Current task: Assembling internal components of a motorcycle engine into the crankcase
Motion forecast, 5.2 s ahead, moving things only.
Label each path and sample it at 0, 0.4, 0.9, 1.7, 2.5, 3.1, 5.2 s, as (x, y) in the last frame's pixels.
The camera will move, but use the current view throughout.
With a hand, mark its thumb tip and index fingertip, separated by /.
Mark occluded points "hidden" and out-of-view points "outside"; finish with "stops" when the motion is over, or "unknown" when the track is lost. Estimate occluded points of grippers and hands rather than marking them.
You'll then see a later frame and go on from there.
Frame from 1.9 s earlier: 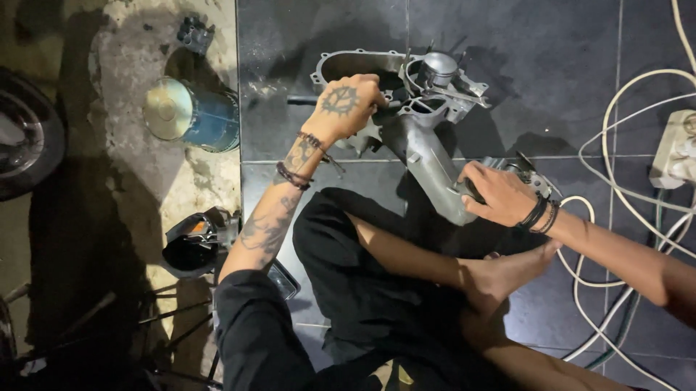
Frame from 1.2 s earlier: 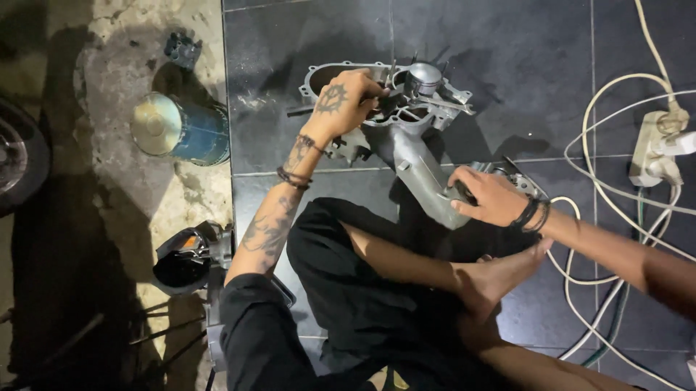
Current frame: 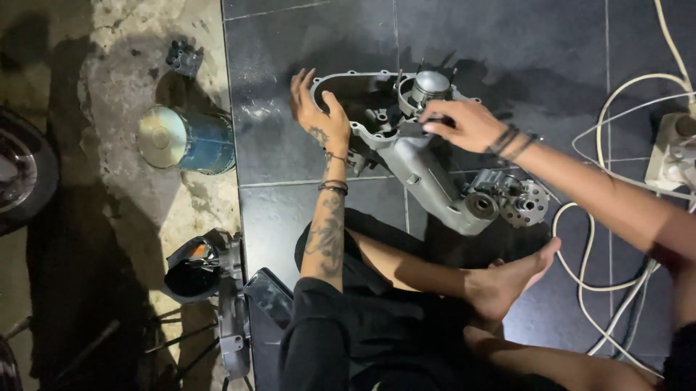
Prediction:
silver engine crankcase with piston: (397, 141) (396, 141) (398, 141) (398, 139) (397, 140) (399, 141) (421, 148)
black-handled brush: (462, 127) (459, 116) (464, 112) (466, 113) (475, 116) (470, 113) hidden
left hand: (322, 93)/(315, 73) (326, 96)/(320, 75) (325, 94)/(327, 81) (324, 95)/(330, 85) (322, 94)/(329, 85) (328, 91)/(331, 86) (417, 139)/(399, 124)
right hand: (422, 126)/(419, 123) (426, 130)/(427, 129) (428, 131)/(429, 129) (429, 131)/(429, 126) (439, 127)/(437, 121) (435, 117)/(438, 113) unknown

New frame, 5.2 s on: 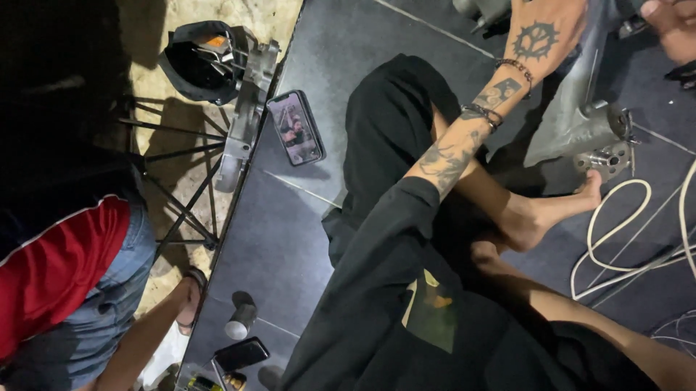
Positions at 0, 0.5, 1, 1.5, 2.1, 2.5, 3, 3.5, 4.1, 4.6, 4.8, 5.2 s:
silver engine crankcase with piston: (576, 27) (569, 41) (572, 24) (579, 16) (580, 9) (592, 7) (559, 20) stops
black-handled brush: hidden (641, 44) (626, 64) (632, 82) (618, 52) (634, 110) (621, 97) (632, 68) (646, 43) (622, 82) (643, 41) (635, 63)
left hand: (579, 14)/outside (579, 16)/outside (566, 27)/outside (558, 27)/outside (564, 24)/outside outside outside outside stops

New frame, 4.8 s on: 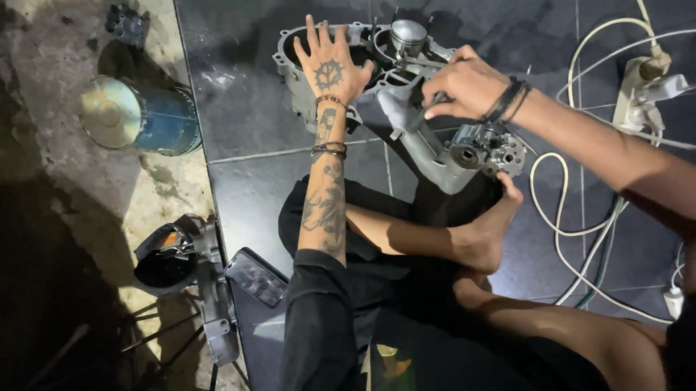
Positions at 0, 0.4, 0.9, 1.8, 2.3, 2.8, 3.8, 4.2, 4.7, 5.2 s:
black-handled brush: (444, 87) (453, 99) (452, 109) (449, 118) (454, 120) (448, 112) (452, 121) stops
right hand: (428, 131)/(428, 117) (440, 146)/(441, 133) (446, 157)/(447, 144) (446, 158)/(447, 145) (444, 159)/(448, 147) (447, 150)/(447, 135) (445, 154)/(444, 141) stops

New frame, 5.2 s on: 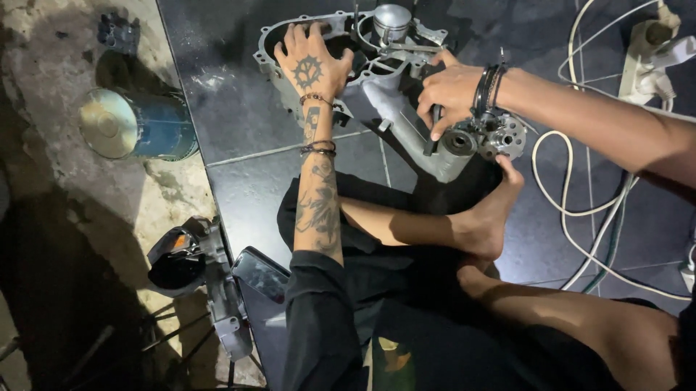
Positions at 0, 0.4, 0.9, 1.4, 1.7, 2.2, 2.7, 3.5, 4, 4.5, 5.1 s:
black-handled brush: (437, 106) (453, 128) (505, 180) (485, 196) (499, 169) (504, 167) (513, 158) (510, 161) (504, 157) (506, 160) (504, 165)
left hand: (347, 50)/(321, 30) (347, 52)/(318, 30) (345, 48)/(318, 30) (343, 48)/(318, 31) (338, 33)/(315, 24) (393, 207)/(419, 207) (384, 141)/(399, 135) (394, 60)/(358, 30) (394, 58)/(357, 30) (393, 59)/(357, 34) (397, 59)/(359, 37)
right hand: (434, 144)/(437, 129) (429, 138)/(437, 139) (469, 177)/(474, 175) (453, 182)/(460, 181) (468, 155)/(477, 152) (469, 159)/(480, 158) (477, 151)/(486, 148) (482, 159)/(490, 159) stops

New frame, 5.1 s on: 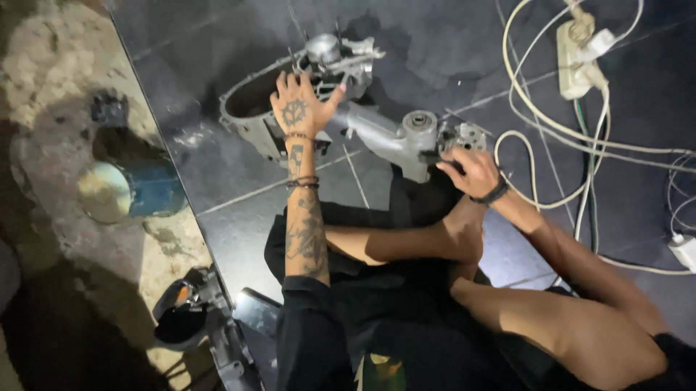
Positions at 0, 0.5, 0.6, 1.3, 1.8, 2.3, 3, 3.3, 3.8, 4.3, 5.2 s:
black-handled brush: (462, 166) (454, 168) (460, 173) (406, 185) (406, 194) (383, 164) (410, 188) (385, 162) (371, 155) (398, 186) (361, 148)
left hand: (345, 90)/(310, 77) (344, 89)/(308, 76) (345, 89)/(308, 77) (397, 191)/(388, 173) (407, 202)/(399, 178) (386, 165)/(378, 142) (412, 196)/(407, 171) (388, 169)/(380, 145) (377, 159)/(375, 140) (398, 195)/(394, 168) (368, 158)/(357, 135)
right hand: (440, 162)/(445, 158) (432, 163)/(438, 160) (438, 167)/(444, 164) (406, 191)/(393, 184) (454, 141)/(450, 138) (429, 171)/(436, 164) (438, 169)/(434, 160) (425, 183)/(433, 161) (424, 184)/(432, 168) (428, 185)/(438, 164) (425, 182)/(429, 169)

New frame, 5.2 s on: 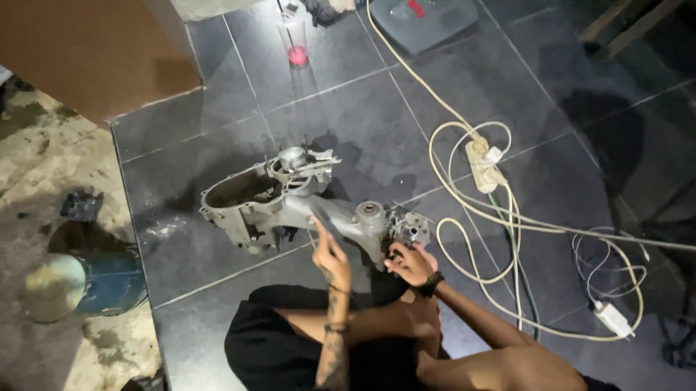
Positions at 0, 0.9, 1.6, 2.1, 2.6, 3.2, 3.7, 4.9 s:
black-handled brush: (327, 230) (325, 258) (318, 264) (353, 277) (349, 256) (339, 254) (326, 254) (354, 239)
left hand: (334, 238)/(324, 219) (320, 254)/(321, 243) (313, 250)/(303, 242) (353, 273)/(342, 256) (349, 263)/(336, 243) (339, 257)/(326, 241) (328, 252)/(313, 233) (352, 242)/(346, 219)

